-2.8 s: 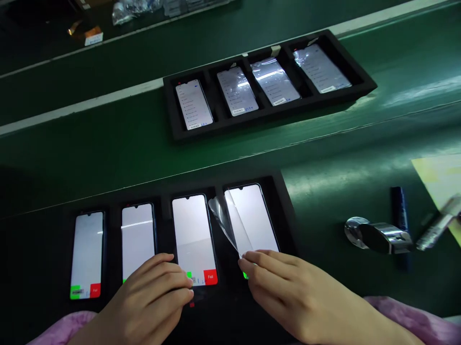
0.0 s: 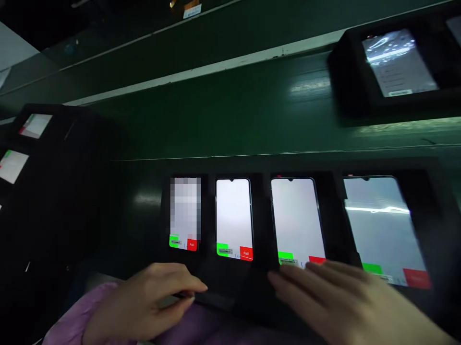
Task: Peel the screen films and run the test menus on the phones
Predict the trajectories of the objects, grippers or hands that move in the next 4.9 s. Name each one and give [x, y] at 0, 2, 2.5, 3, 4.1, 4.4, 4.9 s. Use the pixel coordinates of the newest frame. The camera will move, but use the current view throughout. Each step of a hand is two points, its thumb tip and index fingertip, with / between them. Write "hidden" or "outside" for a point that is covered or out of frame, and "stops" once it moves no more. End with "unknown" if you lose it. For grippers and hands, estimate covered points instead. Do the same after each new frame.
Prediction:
clear screen film with label: [234, 218] [205, 215] [223, 215] [241, 216] stops
clear screen film with label: [185, 214] [185, 214] [185, 214] [152, 212] [198, 163] [200, 170] [196, 190]
left hand: [187, 290]/[206, 294] [164, 226]/[162, 225] unknown
right hand: [292, 297]/[263, 290] [246, 213]/[245, 220] [245, 232]/[246, 225] unknown

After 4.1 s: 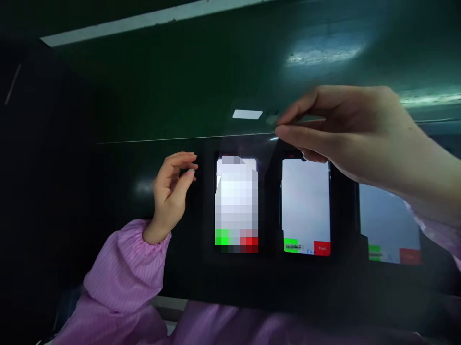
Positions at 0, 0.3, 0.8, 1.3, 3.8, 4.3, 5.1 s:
clear screen film with label: [249, 144] [250, 152] [243, 182] [239, 206] [255, 213] stops
left hand: [193, 170]/[194, 160] [195, 172]/[196, 160] [208, 222]/[224, 213] [178, 256]/[197, 242] [231, 217]/[221, 197] [215, 199]/[215, 180] [248, 251]/[238, 220]
right hand: [274, 133]/[279, 132] [277, 146]/[282, 145] [271, 164]/[273, 164] [265, 199]/[267, 193] outside outside/[409, 269] outside

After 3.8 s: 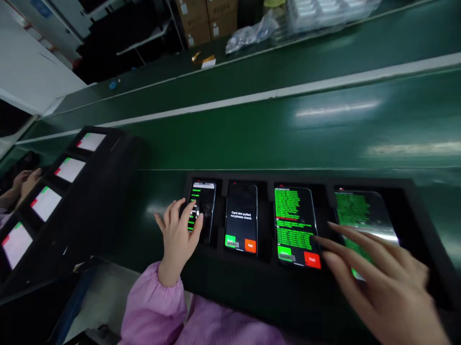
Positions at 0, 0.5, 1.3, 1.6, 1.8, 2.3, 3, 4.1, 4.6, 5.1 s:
left hand: [196, 215]/[194, 203] [189, 204]/[193, 193] [203, 240]/[199, 217] [228, 235]/[229, 215] [221, 252]/[230, 238] [190, 254]/[186, 231] [219, 219]/[215, 202] [194, 228]/[190, 214] [194, 238]/[190, 223] [195, 239]/[194, 225]
right hand: [325, 253]/[308, 235] [286, 265]/[271, 243] [362, 284]/[362, 249] [309, 246]/[308, 217] [295, 277]/[287, 251] [383, 303]/[360, 268] [350, 240]/[343, 214] unknown

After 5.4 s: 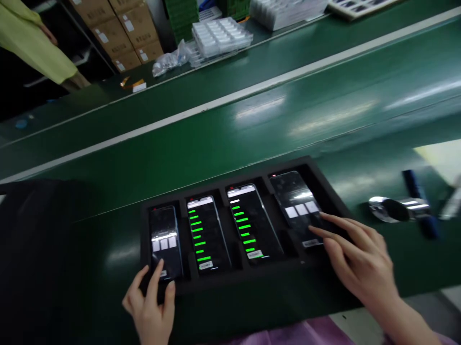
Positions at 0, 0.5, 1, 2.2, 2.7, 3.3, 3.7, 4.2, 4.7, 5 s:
left hand: [168, 281]/[162, 266] [169, 281]/[162, 266] [167, 276]/[163, 262] [213, 274]/[205, 252] [211, 273]/[206, 252] [210, 273]/[207, 254] [211, 271]/[206, 253] [201, 267]/[183, 243] [156, 295]/[145, 277] [162, 288]/[153, 270]
right hand: [326, 236]/[311, 228] [271, 252]/[261, 234] [272, 254]/[261, 242] [271, 251]/[261, 240] [250, 247]/[244, 230] [348, 248]/[323, 236] [305, 278]/[281, 250] [254, 289]/[243, 266] [216, 280]/[212, 262] [222, 281]/[216, 268]

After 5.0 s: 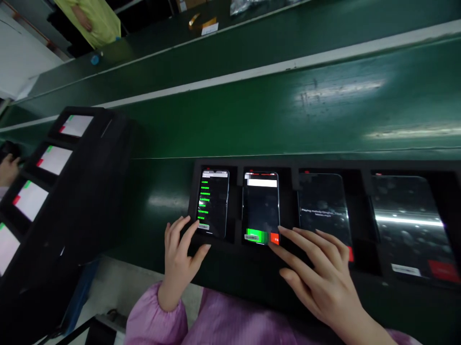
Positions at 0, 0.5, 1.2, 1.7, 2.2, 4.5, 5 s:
left hand: [203, 239]/[198, 221] [208, 241]/[198, 219] [245, 239]/[237, 214] [254, 249]/[248, 227] [238, 257]/[221, 220] [200, 235]/[196, 219] [201, 236]/[197, 219]
right hand: [284, 261]/[273, 245] [265, 228]/[268, 194] [257, 155]/[265, 127] [440, 260]/[418, 210] outside unknown

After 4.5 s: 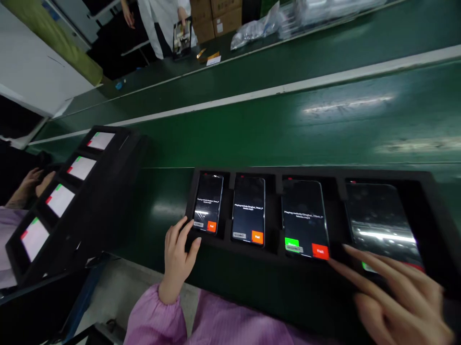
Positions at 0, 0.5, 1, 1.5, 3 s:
left hand: [194, 236]/[192, 221] [196, 237]/[193, 222] [196, 236]/[193, 221] [192, 234]/[188, 216] [196, 200]/[201, 198]

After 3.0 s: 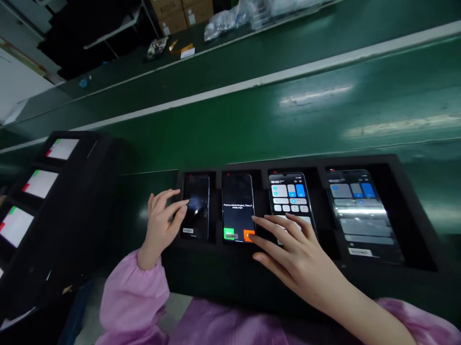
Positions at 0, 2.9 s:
right hand: [256, 247]/[250, 238] [369, 209]/[347, 192]

